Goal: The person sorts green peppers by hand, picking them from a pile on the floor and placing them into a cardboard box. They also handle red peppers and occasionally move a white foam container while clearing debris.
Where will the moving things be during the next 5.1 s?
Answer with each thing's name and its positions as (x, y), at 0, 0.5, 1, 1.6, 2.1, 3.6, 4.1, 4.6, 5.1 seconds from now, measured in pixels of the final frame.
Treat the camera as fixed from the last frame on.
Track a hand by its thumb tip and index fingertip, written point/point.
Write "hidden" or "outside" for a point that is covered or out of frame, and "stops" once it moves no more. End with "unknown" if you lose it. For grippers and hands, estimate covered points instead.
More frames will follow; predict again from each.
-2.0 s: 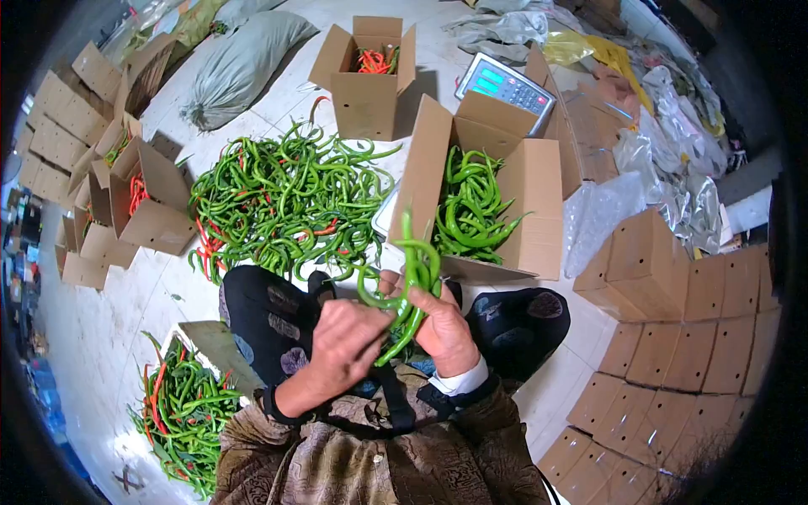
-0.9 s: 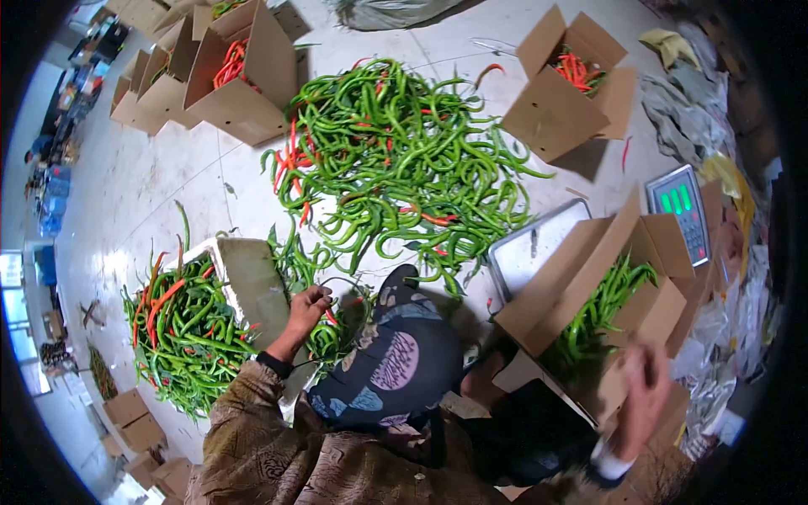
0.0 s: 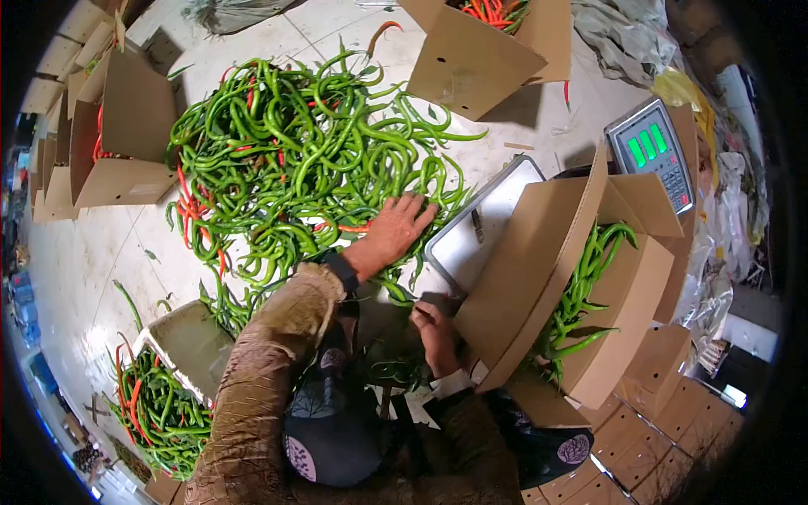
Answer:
bunch of green peppers: hidden (376, 206) (376, 178) (392, 224) (357, 225) (410, 466) (398, 450) (404, 424) (379, 398)
left hand: (411, 226)/(435, 202) (354, 255)/(367, 225) (363, 209)/(353, 168) (382, 251)/(407, 220) (355, 240)/(353, 212) (421, 485)/(419, 450) (408, 472)/(404, 430) (424, 465)/(412, 404) (380, 414)/(380, 389)
right hand: (414, 314)/(415, 306) (410, 312)/(406, 306) (404, 314)/(400, 307) (398, 314)/(396, 308) (395, 321)/(394, 313) outside/(613, 502) (470, 479)/(478, 471) (410, 435)/(418, 426) (444, 479)/(442, 456)

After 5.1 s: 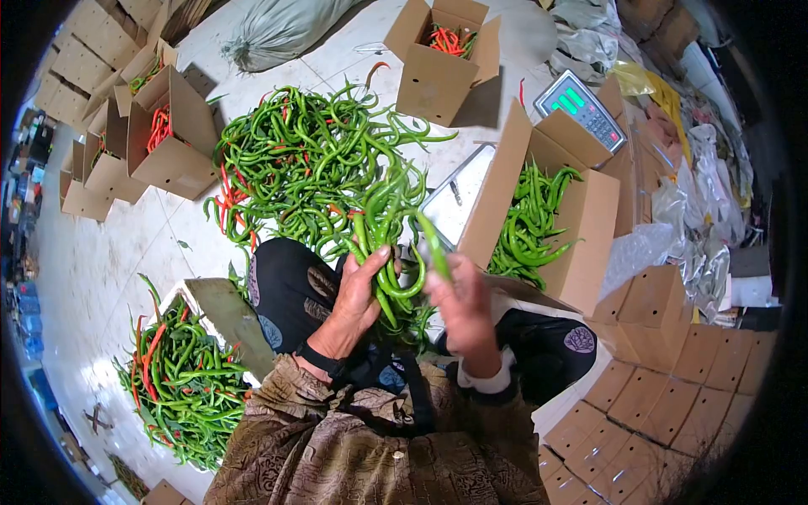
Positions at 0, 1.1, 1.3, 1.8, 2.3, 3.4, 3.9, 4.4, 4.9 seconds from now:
bunch of green peppers: (385, 240) (412, 245) (396, 242) (394, 251) (405, 268) (479, 288) (481, 318) (513, 309) (549, 244)
left hand: (386, 249)/(386, 238) (417, 271)/(421, 254) (406, 264)/(408, 249) (386, 253)/(401, 243) (404, 267)/(415, 252) (425, 326)/(433, 303) (434, 357)/(462, 329) (393, 330)/(396, 309) (288, 228)/(291, 219)
right hand: (436, 273)/(433, 262) (425, 292)/(435, 278) (461, 288)/(467, 282) (489, 328)/(504, 321) (410, 331)/(421, 307) (531, 301)/(519, 300) (475, 341)/(468, 327) (509, 329)/(506, 314) (556, 274)/(578, 251)

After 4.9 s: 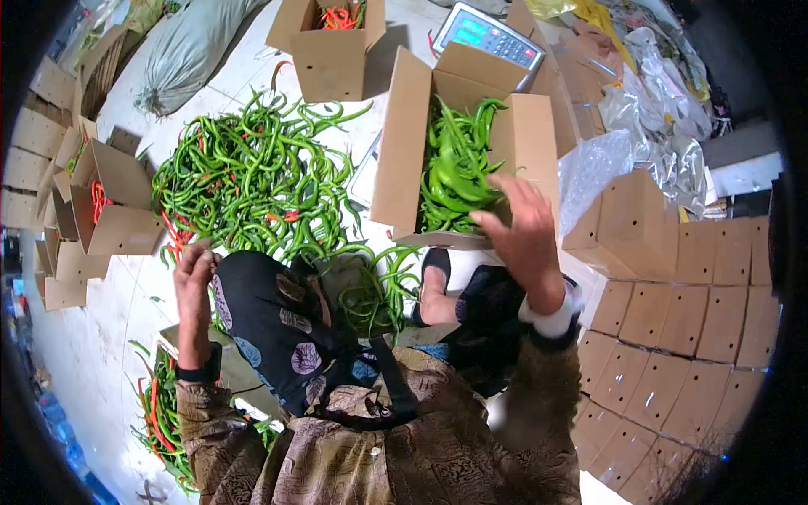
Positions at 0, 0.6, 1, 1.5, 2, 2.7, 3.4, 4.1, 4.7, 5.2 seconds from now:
bunch of green peppers: hidden hidden (316, 171) (316, 160) (334, 172) (330, 183) (311, 185) (221, 185) (205, 138) (262, 218)
small bunch of green peppers: hidden hidden hidden hidden hidden hidden hidden (292, 168) (304, 163) (327, 155)
left hand: (207, 253)/(211, 243) (293, 259)/(293, 247) (295, 205)/(295, 184) (312, 169)/(306, 166) (326, 184)/(330, 169) (336, 195)/(336, 178) (304, 197)/(302, 185) (218, 183)/(233, 175) (222, 148)/(225, 131) (274, 188)/(276, 184)
right hand: (477, 213)/(496, 180) (355, 281)/(359, 275) (347, 257)/(348, 254) (345, 246)/(345, 242) (342, 244)/(341, 246) (340, 251)/(338, 249) (345, 226)/(350, 215) (292, 177)/(290, 178) (221, 143)/(228, 128) (316, 164)/(308, 164)

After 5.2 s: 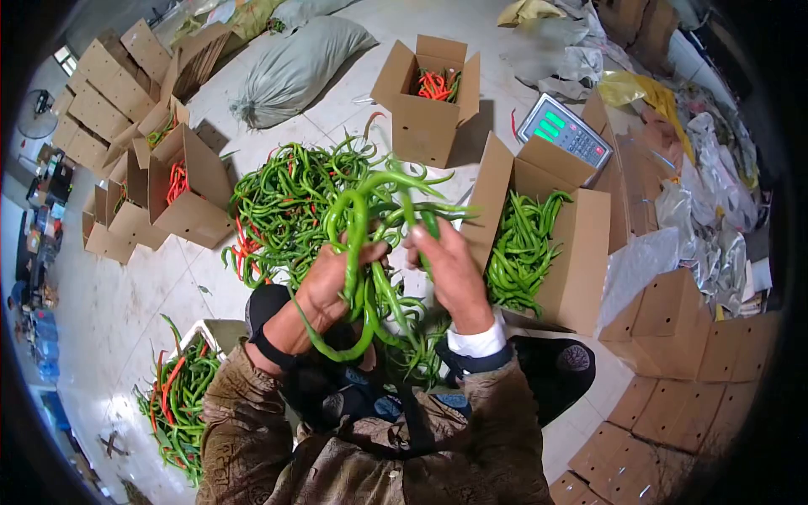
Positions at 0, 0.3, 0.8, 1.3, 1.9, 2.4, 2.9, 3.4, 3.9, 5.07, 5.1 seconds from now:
bunch of green peppers: (364, 263) (357, 277) (353, 283) (364, 286) (356, 284) (358, 287) (397, 290) (403, 276) (426, 287) (618, 216) (606, 218)
small bunch of green peppers: (425, 225) (455, 247) (408, 250) (402, 243) (543, 215) hidden hidden hidden hidden hidden hidden
left hand: (378, 241)/(378, 237) (368, 249)/(370, 245) (371, 251)/(379, 239) (377, 257)/(381, 247) (372, 249)/(385, 246) (369, 250)/(382, 238) (380, 267)/(384, 246) (369, 261)/(359, 236) (409, 330)/(422, 307) (177, 313)/(177, 304) (173, 317)/(175, 310)
right hand: (416, 231)/(407, 228) (441, 270)/(437, 270) (393, 284)/(391, 269) (386, 278)/(387, 271) (524, 247)/(524, 233) (370, 329)/(376, 317) (429, 304)/(415, 289) (437, 298)/(427, 280) (433, 293)/(425, 272) (612, 241)/(618, 217) (606, 240)/(614, 216)

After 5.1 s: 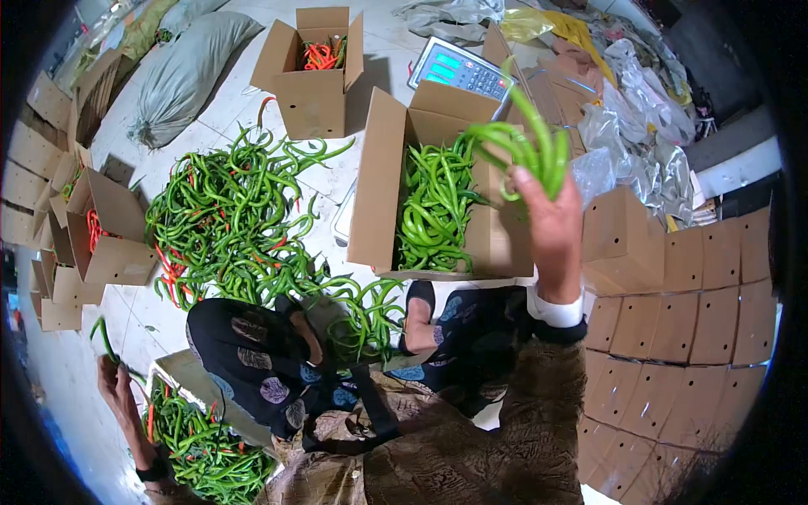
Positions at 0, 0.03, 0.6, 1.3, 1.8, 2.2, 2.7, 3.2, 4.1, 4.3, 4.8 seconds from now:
bunch of green peppers: hidden hidden hidden hidden hidden (284, 288) (267, 301) (238, 291) (174, 242) (169, 255) (256, 311)
small bunch of green peppers: hidden hidden hidden hidden (322, 260) (322, 260) (322, 265) (311, 251) (273, 230) (277, 234) (324, 286)
left hand: (123, 365)/(120, 356) (122, 370)/(122, 362) (195, 463)/(189, 461) (293, 287)/(280, 281) (282, 294)/(281, 281) (284, 286)/(286, 277) (265, 306)/(264, 300) (245, 299)/(228, 293) (163, 246)/(167, 228) (158, 250)/(166, 232) (235, 299)/(253, 288)
right hand: (522, 175)/(526, 146) (514, 174)/(521, 146) (380, 347)/(370, 323) (346, 294)/(346, 282) (357, 290)/(359, 280) (343, 296)/(337, 294) (342, 267)/(336, 245) (327, 253)/(327, 251) (294, 240)/(291, 224) (295, 253)/(295, 231) (335, 305)/(329, 272)

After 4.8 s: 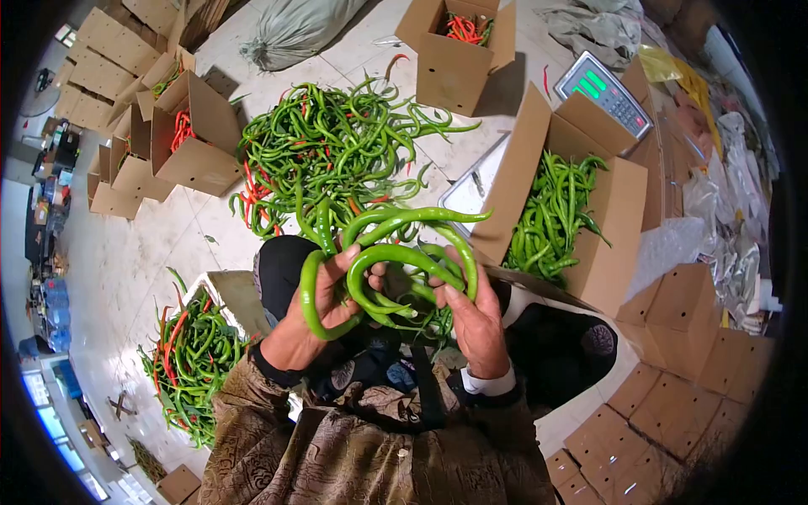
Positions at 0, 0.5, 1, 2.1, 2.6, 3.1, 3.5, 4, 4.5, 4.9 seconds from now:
bunch of green peppers: (366, 265) (387, 280) (383, 290) (344, 275) (386, 269) (439, 292) (478, 277) (468, 282) (548, 287) (556, 227)
small bunch of green peppers: (452, 263) (468, 286) (477, 293) (605, 257) hidden hidden hidden hidden hidden hidden
left hand: (349, 245)/(370, 239) (368, 269)/(384, 259) (366, 280)/(386, 267) (316, 268)/(343, 260) (376, 269)/(392, 255) (430, 315)/(431, 282) (344, 251)/(339, 224) (445, 327)/(460, 283) (415, 356)/(426, 336) (267, 220)/(275, 214)
right hand: (454, 286)/(455, 249) (455, 312)/(452, 277) (467, 305)/(461, 281) (563, 291)/(574, 256) (482, 321)/(472, 288) (457, 280)/(451, 255) (476, 282)/(469, 261) (465, 313)/(470, 273) (558, 317)/(547, 286) (610, 231)/(602, 224)

